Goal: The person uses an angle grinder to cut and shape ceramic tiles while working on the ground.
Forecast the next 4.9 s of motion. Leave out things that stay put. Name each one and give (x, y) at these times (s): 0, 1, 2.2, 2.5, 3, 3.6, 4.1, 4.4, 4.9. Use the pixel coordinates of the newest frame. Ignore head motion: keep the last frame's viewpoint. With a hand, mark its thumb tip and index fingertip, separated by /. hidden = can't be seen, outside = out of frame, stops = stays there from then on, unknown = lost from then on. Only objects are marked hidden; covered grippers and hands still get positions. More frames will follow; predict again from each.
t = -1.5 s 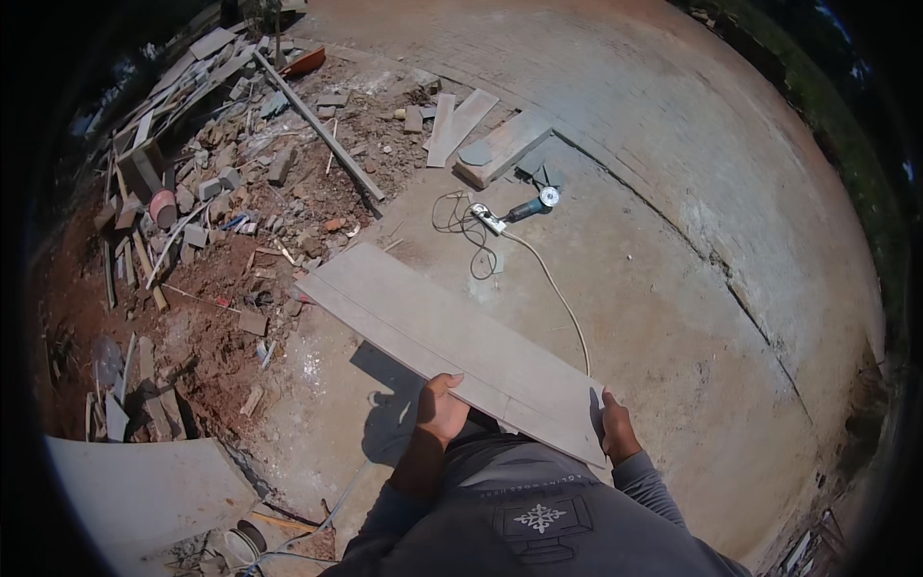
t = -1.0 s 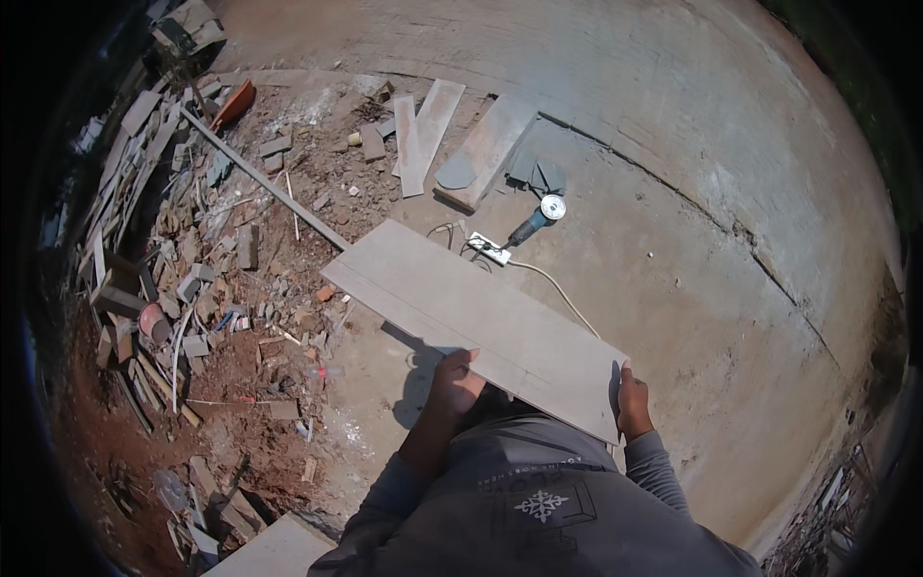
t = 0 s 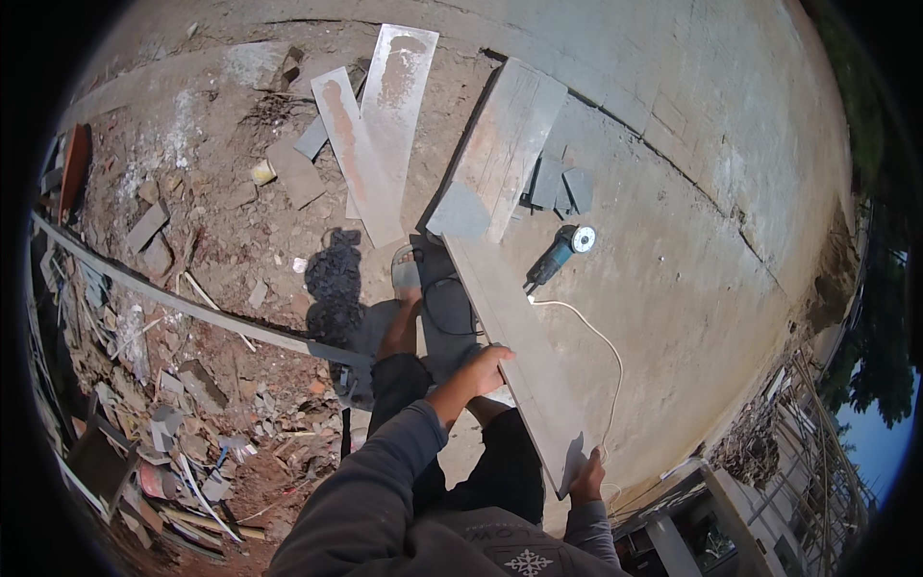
large beige ceramic tile with marked line: (522, 353) (431, 252) (470, 167) (466, 171) (465, 171) (466, 171) (473, 175) (476, 182) (485, 185)
left hand: (513, 354)/(522, 350) (398, 259)/(407, 249) (420, 183)/(415, 184) (369, 170)/(353, 164) (357, 162)/(352, 164) (400, 153)/(388, 145) (431, 157)/(430, 150) (442, 167)/(435, 158) (454, 174)/(449, 159)
right hand: (601, 446)/(578, 445) (545, 293)/(535, 311) (570, 202)/(572, 210) (565, 204)/(560, 220) (566, 202)/(587, 197) (539, 232)/(550, 238) (494, 258)/(495, 275) (506, 262)/(494, 270) (522, 266)/(529, 267)

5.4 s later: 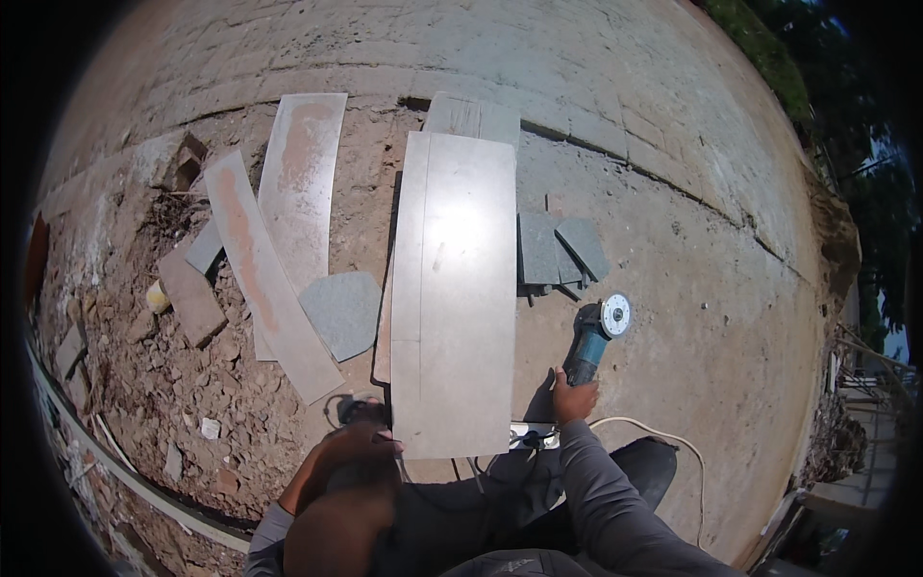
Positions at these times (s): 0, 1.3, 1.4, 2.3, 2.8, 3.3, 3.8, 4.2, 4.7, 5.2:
large beige ceramic tile with marked line: (456, 288) (469, 268) stops
teal angle grinder: (591, 346) (460, 296) (448, 295) (495, 193) (453, 184) (425, 149) (420, 135) stops
left hand: (402, 440)/(391, 440) (456, 300)/(464, 292) (444, 300)/(450, 287) (454, 310)/(445, 292) (433, 272)/(422, 273) (415, 211)/(410, 203) (411, 196)/(412, 178) stops
right hand: (559, 373)/(597, 383) (446, 363)/(462, 341) (427, 362)/(452, 313) (452, 218)/(464, 224) (411, 204)/(426, 214) (393, 166)/(410, 184) (390, 152)/(406, 170) stops

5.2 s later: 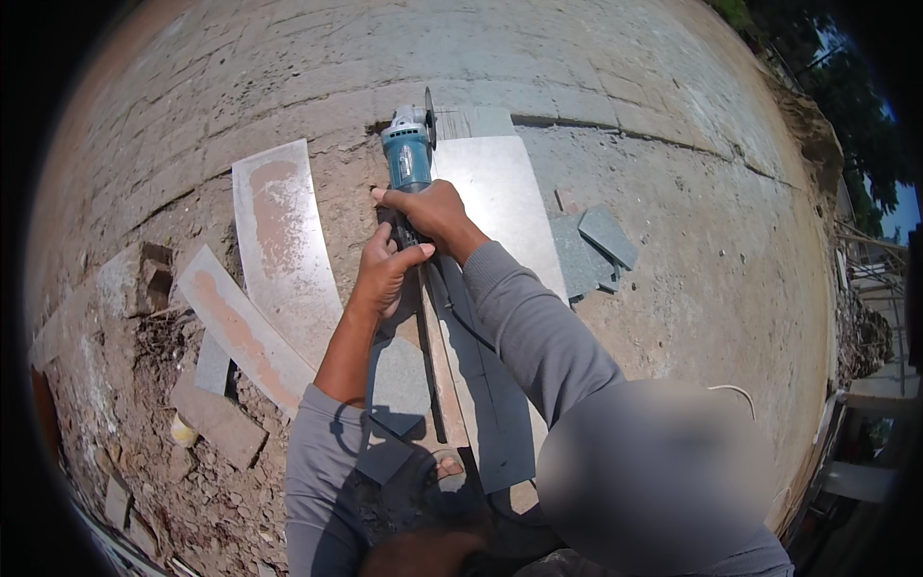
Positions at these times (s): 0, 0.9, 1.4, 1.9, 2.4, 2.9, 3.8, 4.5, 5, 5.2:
teal angle grinder: (408, 167) (411, 171) (412, 171) (413, 176) (419, 186) (421, 194) (580, 216) (637, 267) (648, 275) (657, 277)
left hand: (428, 245)/(414, 215) (431, 246)/(418, 222) (462, 367)/(409, 323) (467, 377)/(423, 343) (465, 376)/(423, 342) (465, 375)/(421, 342) (420, 427)/(376, 407) outside outside outside
right hand: (383, 199)/(408, 211) (385, 198)/(408, 215) (384, 203)/(415, 213) (389, 212)/(418, 219) (392, 220)/(419, 235) (396, 232)/(425, 246) (560, 235)/(560, 244) (626, 282)/(617, 290) (635, 297)/(621, 293) (642, 303)/(629, 296)

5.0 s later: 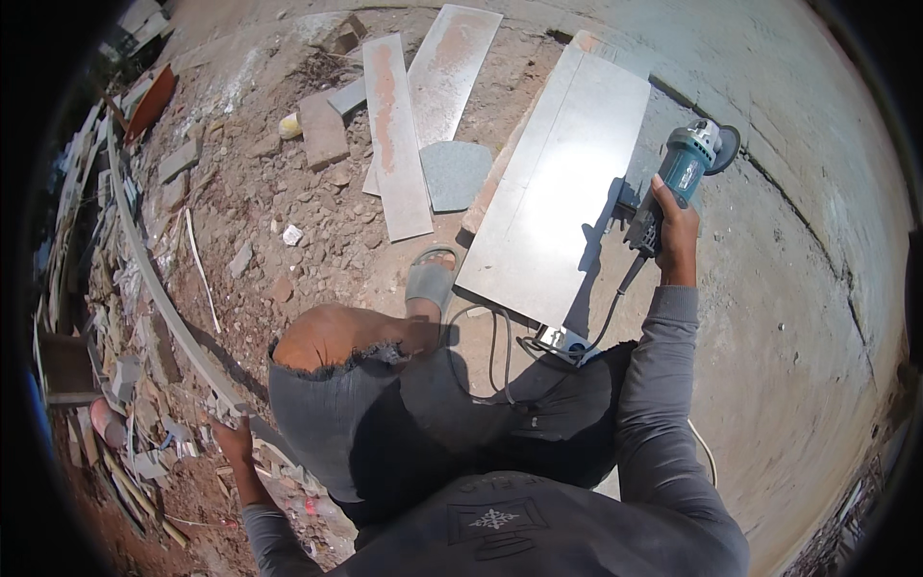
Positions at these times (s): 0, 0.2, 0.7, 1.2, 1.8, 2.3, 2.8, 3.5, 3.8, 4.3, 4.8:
large beige ceramic tile with marked line: (562, 188) (562, 188) (562, 188) (570, 173) (571, 181) (572, 164) stops
teal angle grinder: (678, 177) (684, 181) (723, 210) (726, 203) (615, 103) (554, 74) (546, 79) (547, 81) (547, 82) (544, 86) (543, 89)
long grey metal bar: (144, 267) (131, 243) (131, 243) (131, 243) hidden hidden hidden hidden hidden hidden hidden
left hand: (240, 416)/(207, 414) (244, 303)/(208, 287) (576, 141)/(564, 103) (532, 136)/(537, 131) (540, 171)/(522, 159) (519, 168)/(518, 165) (512, 166)/(514, 160) stops
right hand: (657, 178)/(654, 188) (661, 185)/(658, 191) (699, 206)/(694, 220) (699, 197)/(694, 220) (577, 106)/(588, 129) (519, 79)/(545, 109) (512, 81)/(543, 109) (515, 83)/(543, 112) (514, 85)/(542, 114) (510, 90)/(538, 119) (509, 95)/(532, 124)

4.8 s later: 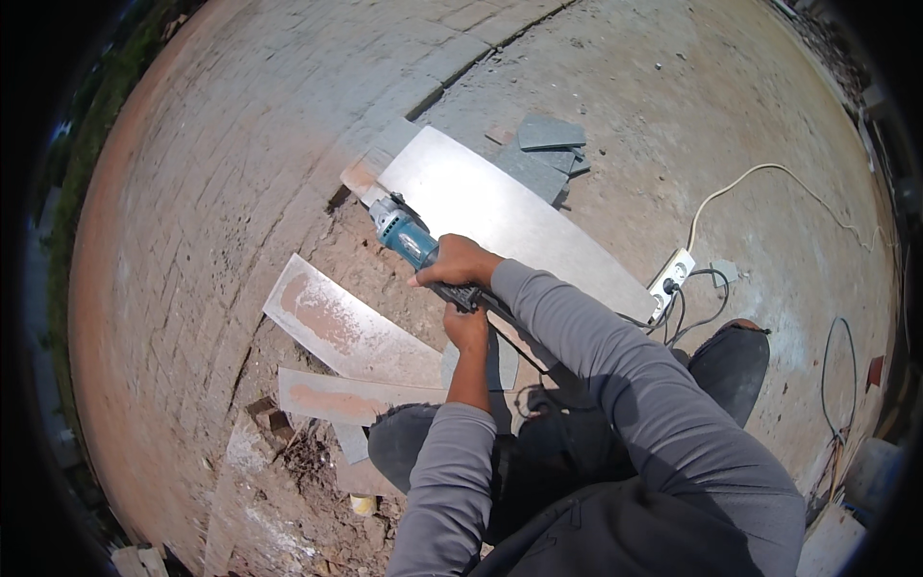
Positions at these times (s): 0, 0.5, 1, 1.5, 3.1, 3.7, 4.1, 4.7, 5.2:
teal angle grinder: (412, 245) (422, 252) (432, 258) (441, 264) (473, 290) (482, 298) (491, 304) (591, 247) (640, 236)
left hand: (476, 301)/(467, 294) (474, 297)/(467, 290) (474, 292)/(462, 289) (463, 293)/(462, 293) (472, 298)/(469, 290) (475, 298)/(470, 289) (475, 299)/(470, 288) (565, 343)/(562, 356) (548, 330)/(564, 328)
right hand: (416, 286)/(446, 268) (428, 294)/(457, 278) (438, 303)/(468, 285) (446, 310)/(477, 292) (480, 336)/(506, 307) (490, 345)/(516, 314) (498, 351)/(524, 321) (589, 296)/(596, 274) (635, 279)/(639, 267)

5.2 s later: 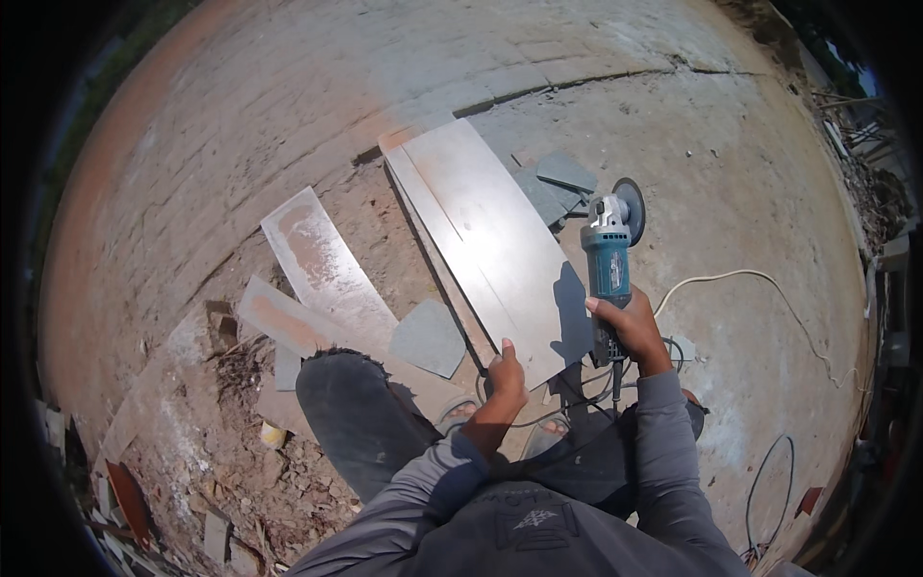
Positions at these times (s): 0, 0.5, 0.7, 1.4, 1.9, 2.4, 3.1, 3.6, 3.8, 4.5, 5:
large beige ceramic tile with marked line: (490, 242) (476, 210) stops
teal angle grinder: (609, 270) (603, 263) (597, 258) (447, 232) (428, 226) (429, 226) (429, 226) (431, 230) (432, 231) (436, 239) (439, 244)
left hand: (502, 338)/(517, 344) (481, 292)/(475, 305) (472, 299)/(449, 309) (464, 303)/(461, 302) (465, 310)/(459, 305) (465, 309)/(460, 306) (467, 307)/(462, 305) (468, 310)/(461, 305) (467, 310)/(460, 307) (463, 306)/(459, 306) (460, 306)/(458, 303)
right hand: (592, 303)/(600, 298) (588, 295)/(594, 289) (581, 292)/(587, 285) (434, 267)/(465, 254) (415, 262)/(448, 250) (416, 261)/(449, 252) (418, 261)/(449, 254) (421, 265)/(453, 260) (422, 267)/(453, 263) (426, 276)/(458, 271) (430, 282)/(461, 278)

